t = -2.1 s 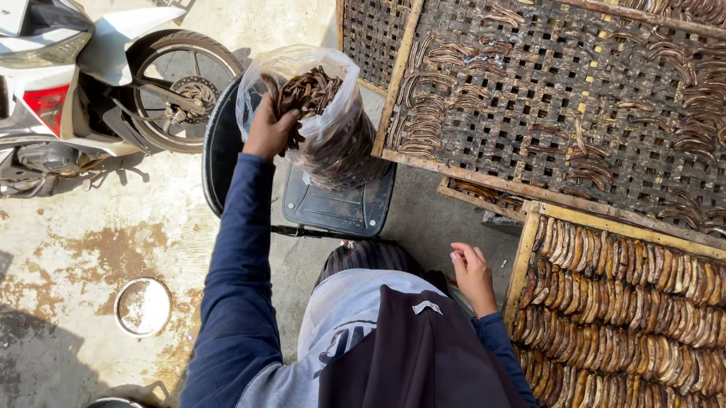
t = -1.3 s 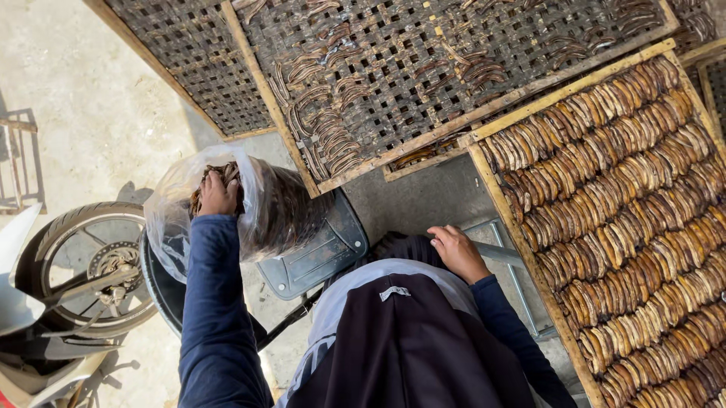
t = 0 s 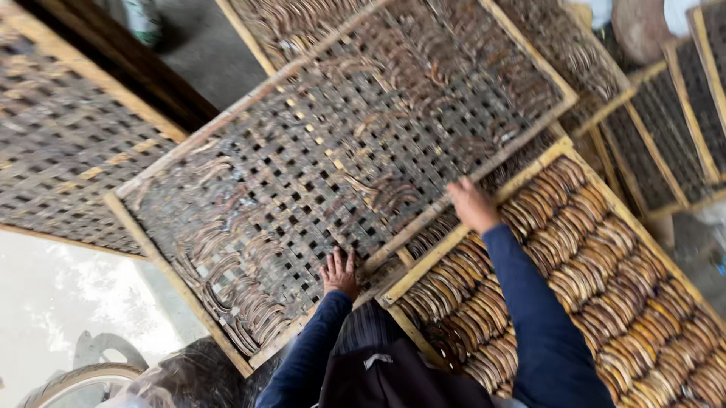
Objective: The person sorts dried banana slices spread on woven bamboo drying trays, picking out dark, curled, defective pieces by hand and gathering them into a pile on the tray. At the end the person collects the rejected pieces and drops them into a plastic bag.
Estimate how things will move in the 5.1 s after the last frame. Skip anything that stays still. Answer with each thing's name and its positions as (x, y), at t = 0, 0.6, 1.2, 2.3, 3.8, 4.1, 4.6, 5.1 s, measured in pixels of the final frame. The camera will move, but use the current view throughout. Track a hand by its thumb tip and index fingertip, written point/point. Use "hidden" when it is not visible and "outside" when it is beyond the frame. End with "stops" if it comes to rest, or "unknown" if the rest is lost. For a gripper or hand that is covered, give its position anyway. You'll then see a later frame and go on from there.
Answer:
woven bamboo tray with scattered dark banana slices: (346, 172) (364, 161) (338, 161) stops
large bunch of dried banana slices: (391, 195) (391, 195) (382, 189) (399, 224) (376, 250) (378, 247) (335, 258) (245, 320)
small bunch of dark banana slices: (343, 210) (343, 210) (343, 210) (345, 208) (311, 251) (281, 303) (257, 364) (234, 401)
left hand: (362, 280)/(352, 243) (358, 258)/(356, 235) (335, 292)/(330, 275) (353, 220)/(332, 193) (314, 255)/(310, 248) (283, 305)/(281, 298) (259, 365)/(257, 360) (231, 398)/(232, 396)
right hand: (458, 195)/(450, 187) (408, 167)/(405, 155) (381, 170)/(372, 167) (405, 223)/(395, 218) (377, 245)/(368, 243) (374, 247)/(366, 243) (330, 275)/(329, 259) (245, 327)/(224, 321)

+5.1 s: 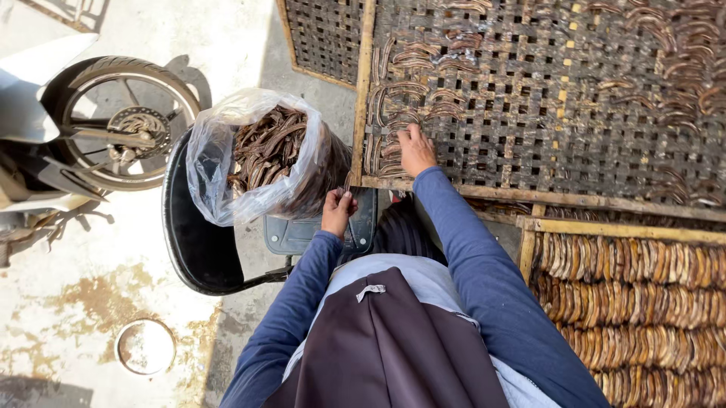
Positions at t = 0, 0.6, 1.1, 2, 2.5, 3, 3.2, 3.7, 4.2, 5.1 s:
large bunch of dried banana slices: (403, 142) (404, 139) (393, 169) (445, 94) (439, 113) (440, 124) (436, 128) (423, 88) (408, 63) (480, 100)
small bunch of dark banana slices: (344, 190) (356, 189) (363, 160) (376, 143) (376, 147) (376, 149) (380, 154) (377, 114) (378, 55) (392, 55)
left hand: (351, 185)/(349, 186) (362, 179)/(361, 180) (370, 150)/(355, 148) (377, 151)/(364, 127) (378, 152)/(364, 128) (380, 156)/(373, 139) (379, 155)/(381, 141) (381, 121)/(377, 104) (388, 57)/(370, 48) (385, 54)/(384, 50)
right hand: (403, 146)/(395, 125) (394, 154)/(400, 114) (397, 178)/(390, 152) (444, 107)/(452, 68) (439, 126)/(446, 100) (443, 127)/(442, 115) (443, 130)/(438, 120) (422, 98)/(423, 81) (398, 81)/(416, 41) (466, 106)/(471, 98)

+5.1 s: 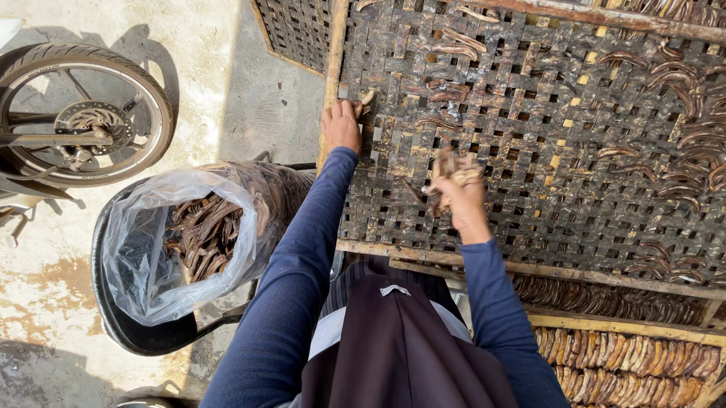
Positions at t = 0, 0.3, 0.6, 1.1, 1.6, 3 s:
large bunch of dried banana slices: (454, 176) (476, 183) (445, 177) (429, 177) (475, 164) (454, 53)
small bunch of dark banana slices: (358, 108) (367, 116) (330, 130) (342, 150) (347, 149) (352, 171)
left hand: (351, 105)/(350, 100) (361, 114)/(362, 106) (334, 126)/(321, 107) (341, 154)/(341, 138) (350, 153)/(339, 144) (346, 171)/(348, 157)
right hand: (437, 181)/(445, 169) (474, 176)/(475, 171) (430, 188)/(450, 171) (427, 189)/(434, 167) (457, 164)/(463, 155) (457, 69)/(460, 36)

